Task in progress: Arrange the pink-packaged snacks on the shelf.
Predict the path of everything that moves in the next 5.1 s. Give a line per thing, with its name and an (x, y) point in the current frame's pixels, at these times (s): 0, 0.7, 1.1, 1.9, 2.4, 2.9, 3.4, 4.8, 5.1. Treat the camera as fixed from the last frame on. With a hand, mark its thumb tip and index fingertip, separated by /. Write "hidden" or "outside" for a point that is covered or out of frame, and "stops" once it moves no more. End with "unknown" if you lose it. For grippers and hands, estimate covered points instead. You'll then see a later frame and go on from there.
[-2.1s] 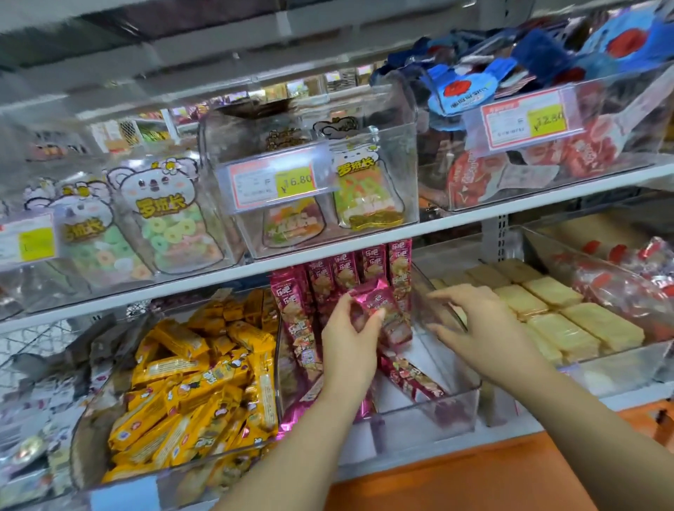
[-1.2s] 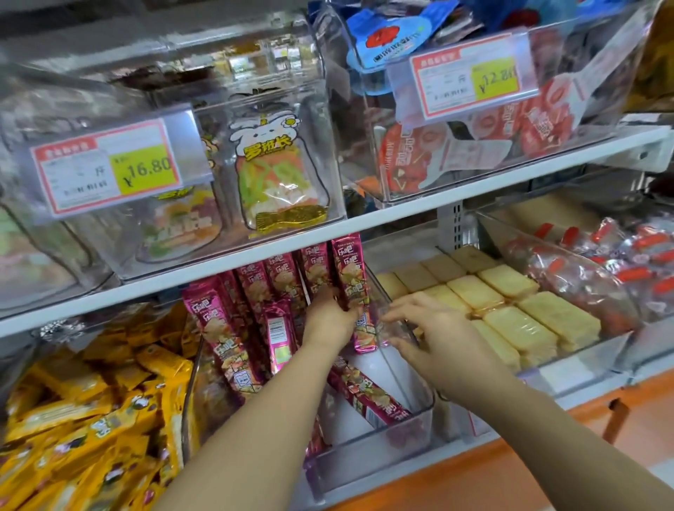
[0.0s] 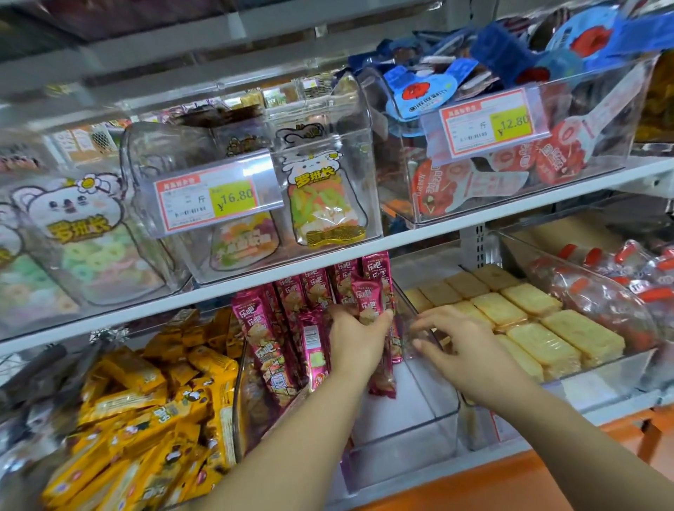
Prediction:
pink snack pack: (374, 332) (351, 293) (356, 295) (292, 311) stops
pink snack pack: (314, 348) (314, 348) (314, 348) (320, 384) (329, 379) (350, 372) (369, 375) (333, 346) (304, 347)
pink snack pack: hidden hidden hidden hidden (290, 342) (313, 336) (332, 369) (304, 314) (304, 314)
pink snack pack: (290, 411) (290, 411) (290, 411) (290, 411) (290, 411) (290, 411) (290, 411) (279, 441) (285, 427)
left hand: (392, 307)/(363, 310) (380, 316)/(335, 274) (390, 330)/(357, 280) (290, 371)/(315, 345) (278, 364)/(301, 342) (327, 364)/(321, 334) (335, 357)/(327, 335) (305, 394)/(317, 380) (290, 477)/(305, 430)
right hand: (412, 338)/(403, 325) (409, 342)/(401, 328) (403, 343)/(398, 329) (323, 385)/(329, 356) (309, 399)/(324, 380) (359, 408)/(336, 384) (350, 348)/(363, 314) (333, 323)/(343, 293) (308, 333)/(316, 301)

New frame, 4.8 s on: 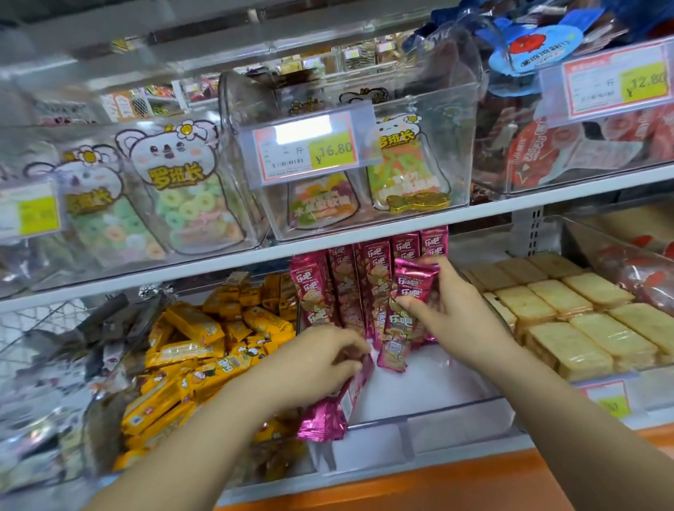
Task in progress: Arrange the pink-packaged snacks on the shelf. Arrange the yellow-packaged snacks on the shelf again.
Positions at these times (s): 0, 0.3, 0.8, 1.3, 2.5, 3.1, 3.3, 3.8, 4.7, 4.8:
pink snack pack: (403, 314) (386, 307) (379, 293) (378, 286) stops
pink snack pack: (337, 400) (347, 387) (332, 387) (349, 330) (350, 310) (352, 308) (352, 310) (350, 302) stops
left hand: (364, 360)/(374, 348) (353, 434)/(363, 393) (318, 406)/(351, 373) (342, 293)/(337, 270) (323, 319)/(323, 312) (327, 320)/(322, 304) (326, 323)/(321, 302) (322, 332)/(328, 311) (181, 397)/(190, 356) (181, 396)/(189, 349)
right hand: (397, 293)/(408, 264) (373, 300)/(384, 269) (360, 292)/(365, 253) (358, 340)/(350, 307) (368, 350)/(353, 332) (365, 327)/(348, 295) (372, 330)/(350, 288) (358, 344)/(343, 310) (198, 411)/(183, 352) (199, 401)/(181, 350)

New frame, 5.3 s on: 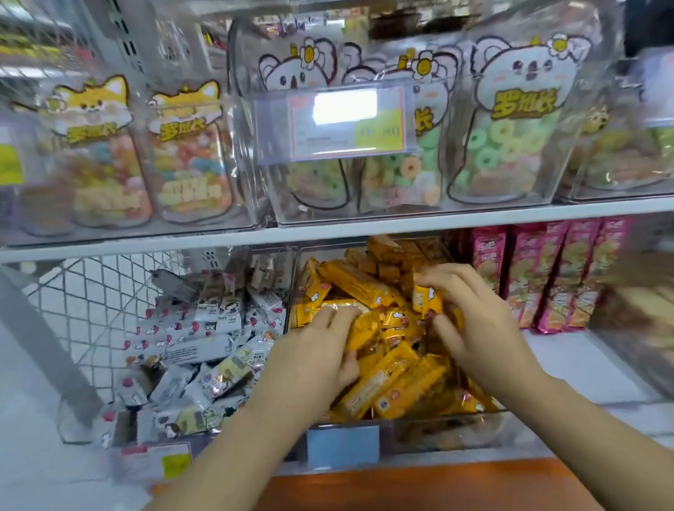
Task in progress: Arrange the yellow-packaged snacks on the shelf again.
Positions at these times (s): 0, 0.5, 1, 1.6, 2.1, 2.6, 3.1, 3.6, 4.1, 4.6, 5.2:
yellow snack pack: hidden hidden hidden hidden hidden hidden hidden hidden (371, 388) (368, 353) (402, 340)
yellow snack pack: (377, 381) (377, 381) (377, 381) (377, 381) (377, 381) (371, 388) (407, 328) (409, 300) (418, 300) stops
yellow snack pack: (413, 387) (413, 387) (413, 387) (413, 387) (413, 387) (399, 397) (430, 353) (430, 343) hidden hidden hidden
yellow snack pack: (356, 283) (356, 283) (355, 289) (312, 268) (303, 262) stops
left hand: (361, 338)/(365, 292) (321, 246)/(313, 251) (336, 279)/(327, 239) (318, 275)/(308, 242) (317, 284)/(305, 252) (334, 364)/(343, 334) (369, 358)/(380, 323) (334, 354)/(347, 342) (332, 357)/(343, 353) (360, 313)/(367, 299) (363, 315)/(372, 297)
right hand: (435, 313)/(415, 280) (439, 299)/(419, 269) (364, 305)/(343, 273) (358, 301)/(356, 273) (370, 316)/(360, 295) (396, 406)/(366, 345) (415, 363)/(415, 307) (417, 352)/(425, 303) (390, 364)/(373, 343) (357, 367)/(359, 312) (404, 349)/(397, 328)

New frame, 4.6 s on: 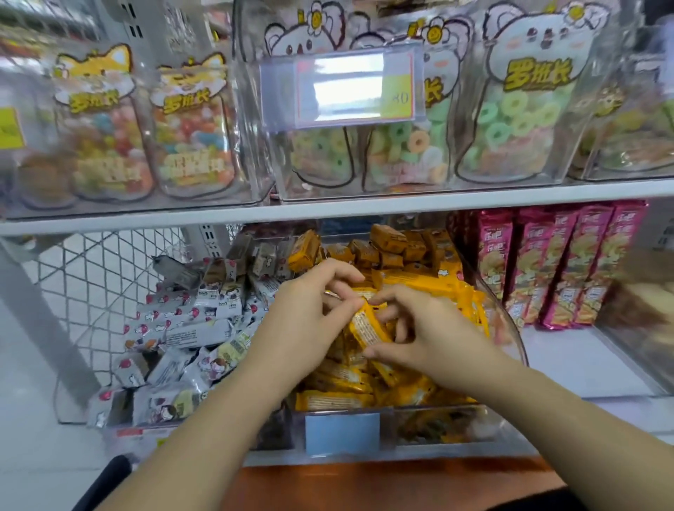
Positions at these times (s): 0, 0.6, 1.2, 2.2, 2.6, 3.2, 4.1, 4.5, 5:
yellow snack pack: (371, 335) (406, 319) (261, 271) (252, 272) (254, 274) (274, 283) (337, 335) (314, 381) (307, 381)
bunch of yellow snack packs: hidden (341, 395) (328, 382) (317, 396) (335, 381) (388, 369) (376, 363) (363, 377) (345, 373)
left hand: (362, 297)/(370, 282) (366, 297)/(375, 282) (248, 264)/(247, 255) (238, 269)/(240, 256) (240, 272)/(241, 260) (276, 300)/(288, 273) (342, 332)/(355, 276) (318, 360)/(320, 358) (322, 372)/(321, 341)
right hand: (358, 352)/(361, 297) (408, 331)/(401, 307) (327, 382)/(311, 341) (302, 404)/(314, 377) (309, 420)/(299, 366) (396, 392)/(365, 332) (384, 379)/(350, 316) (367, 389)/(334, 353) (337, 383)/(319, 367)

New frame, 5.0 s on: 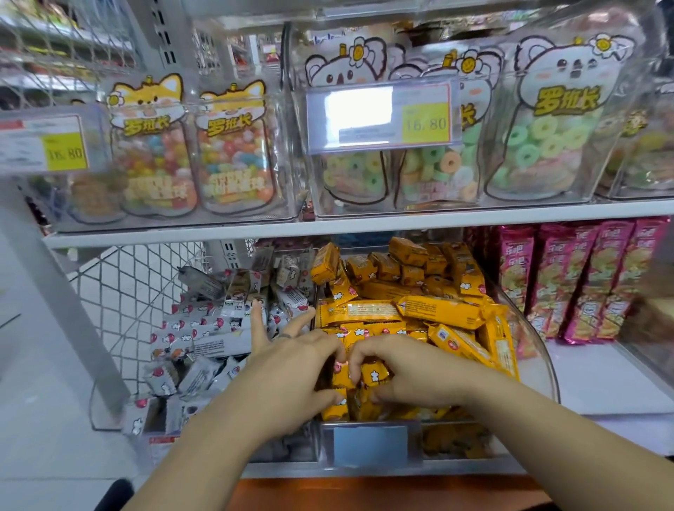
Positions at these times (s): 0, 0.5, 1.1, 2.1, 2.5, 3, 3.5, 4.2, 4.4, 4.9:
yellow snack pack: (336, 392) (335, 394) (339, 394) (341, 391) (389, 390) hidden hidden (336, 392) stops
bunch of yellow snack packs: (372, 385) (388, 348) (365, 335) hidden hidden hidden hidden hidden hidden hidden
yellow snack pack: (440, 311) hidden hidden (430, 311) (440, 312) (437, 302) (429, 303) (360, 372) (363, 366) (363, 384)
left hand: (349, 384)/(347, 352) (348, 393)/(346, 355) (349, 394)/(346, 359) (353, 379)/(354, 335) (392, 395)/(402, 360) (415, 378)/(419, 348) (394, 364)/(406, 346) (339, 345)/(338, 347) (345, 355)/(343, 340) (346, 382)/(349, 337)
right hand: (363, 395)/(347, 378) (384, 345)/(360, 320) (363, 336)/(347, 317) (431, 303)/(417, 277) (450, 319)/(454, 282) (452, 320)/(449, 287) (436, 318)/(449, 306) (345, 387)/(369, 360) (348, 378)/(366, 342) (369, 358)/(355, 336)

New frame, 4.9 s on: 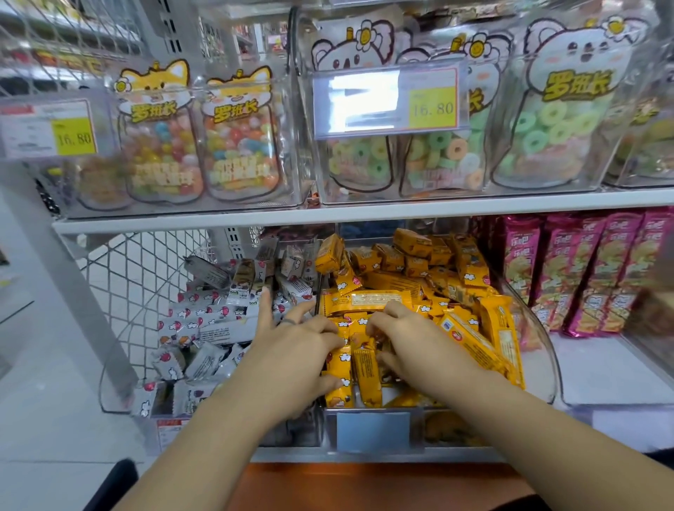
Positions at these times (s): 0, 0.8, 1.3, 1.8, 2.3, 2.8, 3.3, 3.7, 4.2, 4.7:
yellow snack pack: (339, 377) (350, 391) stops
yellow snack pack: (471, 341) (471, 341) (461, 335) (417, 336) (376, 371) (383, 351) hidden hidden hidden hidden
yellow snack pack: (425, 393) (425, 393) (425, 393) (425, 393) (425, 393) (425, 393) (419, 366) (400, 376) (409, 387) (383, 362)
left hand: (350, 369)/(352, 326) (341, 361)/(368, 329) (344, 368)/(370, 333) (364, 383)/(370, 337) (382, 366)/(384, 338) (369, 381)/(374, 363) (368, 370)/(371, 364) (352, 334)/(365, 344) (345, 342)/(362, 352) (355, 339)/(369, 343)
right hand: (372, 347)/(359, 325) (368, 336)/(364, 322) (449, 342)/(444, 295) (409, 328)/(399, 289) (375, 368)/(374, 338) (439, 366)/(424, 359) (417, 316)/(434, 334) (391, 330)/(398, 341) (423, 385)/(408, 368) (377, 390)/(392, 368)

